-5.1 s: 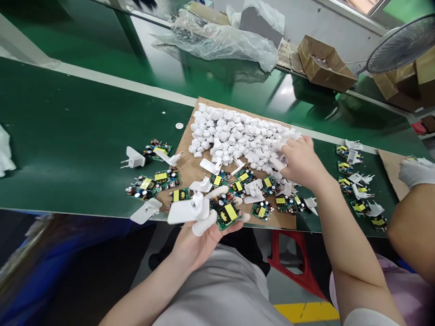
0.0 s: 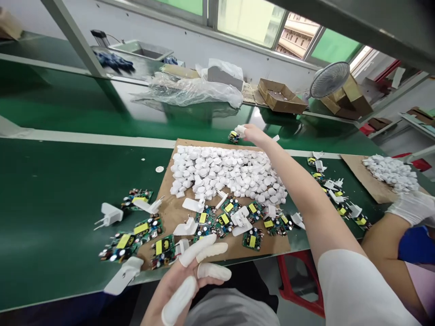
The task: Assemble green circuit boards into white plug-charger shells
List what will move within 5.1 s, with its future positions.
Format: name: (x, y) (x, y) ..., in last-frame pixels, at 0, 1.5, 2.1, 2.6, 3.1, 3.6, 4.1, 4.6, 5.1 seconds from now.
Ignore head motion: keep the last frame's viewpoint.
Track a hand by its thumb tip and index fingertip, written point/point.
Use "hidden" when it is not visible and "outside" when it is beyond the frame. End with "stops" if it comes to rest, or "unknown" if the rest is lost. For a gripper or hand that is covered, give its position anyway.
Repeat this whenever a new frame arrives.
green circuit board with white plug: (235, 137) (105, 164) stops
green circuit board with white plug: (254, 211) (214, 245) (224, 237) (228, 244) (225, 245) (228, 249) (225, 249) (230, 247) (229, 255)
left hand: (193, 270)/(210, 239) (211, 238)/(211, 238) (221, 237)/(219, 228) (226, 253)/(223, 234) (238, 250)/(228, 245) (232, 253)/(229, 245) (229, 252)/(224, 238) (226, 252)/(232, 241) (230, 252)/(227, 248)
right hand: (231, 127)/(235, 132) (266, 174)/(260, 170) (242, 245)/(240, 243) (227, 251)/(230, 227) (227, 261)/(225, 232) (231, 253)/(232, 244) (227, 261)/(226, 232) (230, 252)/(222, 235) (230, 269)/(224, 240)

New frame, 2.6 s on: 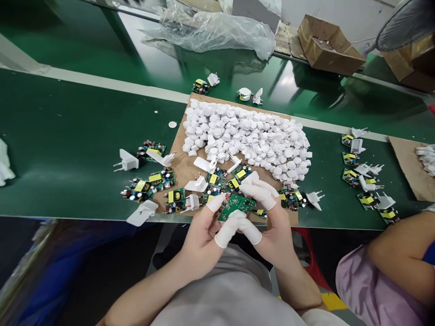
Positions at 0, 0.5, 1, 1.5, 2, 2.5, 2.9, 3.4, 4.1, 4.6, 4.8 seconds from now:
green circuit board with white plug: (237, 207) (234, 208) (236, 212) (233, 211) (239, 211) (237, 218) (240, 212) (239, 212) (240, 214) stops
left hand: (235, 215)/(233, 198) (248, 215)/(238, 208) (242, 217)/(238, 209) (238, 215)/(235, 202) (235, 214)/(242, 206) (239, 215)/(237, 211) (236, 213)/(242, 200) (241, 219)/(245, 192) (241, 217)/(250, 206) (232, 217)/(241, 208) (233, 217)/(244, 209)
right hand: (236, 213)/(242, 191) (235, 222)/(236, 195) (240, 216)/(242, 208) (236, 222)/(237, 196) (239, 215)/(233, 198) (238, 230)/(234, 202) (239, 217)/(233, 199) (241, 216)/(235, 197) (236, 227)/(234, 197) (236, 222)/(233, 200) (238, 216)/(234, 204)

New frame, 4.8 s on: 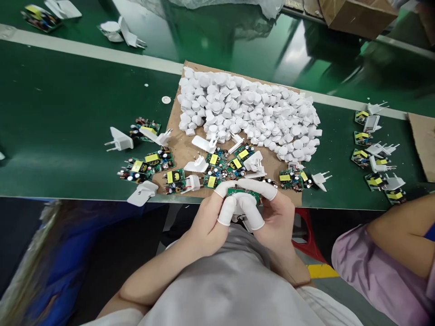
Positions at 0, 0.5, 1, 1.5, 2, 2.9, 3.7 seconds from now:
left hand: (236, 196)/(248, 189) (235, 187)/(241, 180) (237, 193)/(251, 174) (235, 198)/(247, 176) (243, 209)/(247, 175) (231, 203)/(242, 181) (236, 207)/(244, 178)
right hand: (241, 196)/(237, 184) (243, 196)/(232, 177) (239, 193)/(237, 182) (240, 202)/(233, 182) (239, 213)/(236, 186) (235, 208)/(231, 188) (238, 198)/(237, 187)

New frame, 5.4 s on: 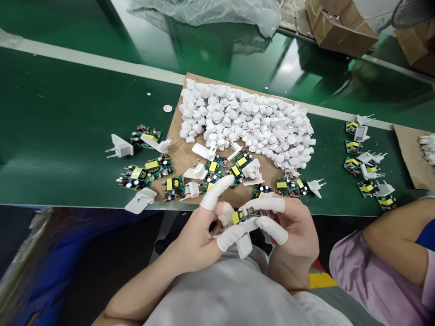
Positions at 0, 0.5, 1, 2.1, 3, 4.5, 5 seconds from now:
green circuit board with white plug: (245, 216) (236, 233) (232, 222) (235, 218) (234, 200) (246, 223) (242, 225)
left hand: (237, 227)/(226, 173) (217, 208)/(248, 202) (214, 210)/(232, 208) (250, 211)/(245, 203) (236, 211)/(225, 211) (236, 230)/(238, 212) (239, 232)/(247, 218)
right hand: (255, 219)/(246, 210) (257, 244)/(247, 233) (279, 190)/(277, 169) (243, 246)/(220, 240) (247, 218)/(241, 218) (238, 253)/(228, 238) (233, 246)/(233, 234)

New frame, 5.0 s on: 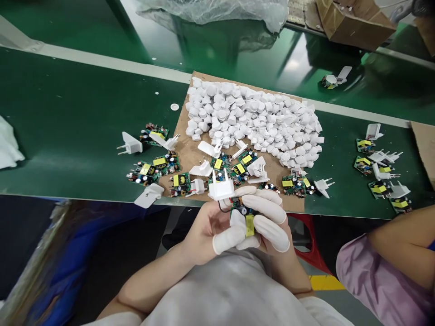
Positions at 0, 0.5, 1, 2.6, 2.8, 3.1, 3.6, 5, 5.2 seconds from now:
green circuit board with white plug: (246, 222) (249, 223) (243, 219) (244, 212) (243, 207) (313, 147) (304, 82) (281, 61) (281, 61)
green circuit board with white plug: (270, 188) (270, 188) (270, 188) (270, 188) (270, 188) (270, 188) (270, 188) (261, 240) (252, 242)
white putty lump: (238, 221) (243, 224) (231, 222) (235, 218) (234, 211) hidden hidden hidden hidden
left hand: (244, 228)/(251, 216) (237, 223)/(239, 214) unknown
right hand: (237, 242)/(238, 230) (247, 243)/(246, 213) (233, 245)/(241, 207) (243, 243)/(245, 201) (241, 234)/(237, 194) (314, 136)/(280, 156) (304, 66)/(302, 77) (278, 233)/(282, 214) (266, 225)/(267, 209)

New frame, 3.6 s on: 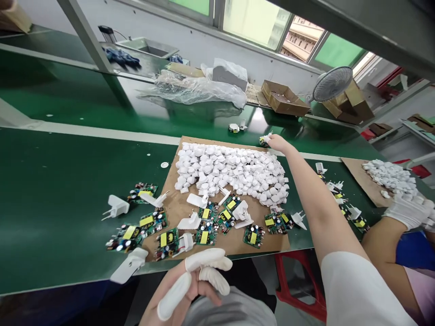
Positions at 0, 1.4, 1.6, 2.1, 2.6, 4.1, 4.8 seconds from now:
green circuit board with white plug: (264, 141) (245, 149) stops
green circuit board with white plug: (254, 236) (252, 286) (244, 290) (238, 272) (229, 261) (235, 241) (236, 246)
left hand: (190, 265)/(219, 253) (245, 278)/(259, 266) (238, 280)/(252, 265) (229, 262)/(235, 244) (220, 252)/(225, 241) (233, 247)/(229, 229) (230, 247)/(225, 231)
right hand: (262, 131)/(263, 136) (264, 274)/(265, 254) (254, 268)/(253, 252) (265, 170)/(263, 165) (267, 179)/(262, 176) (241, 245)/(245, 243) (234, 257)/(231, 233)

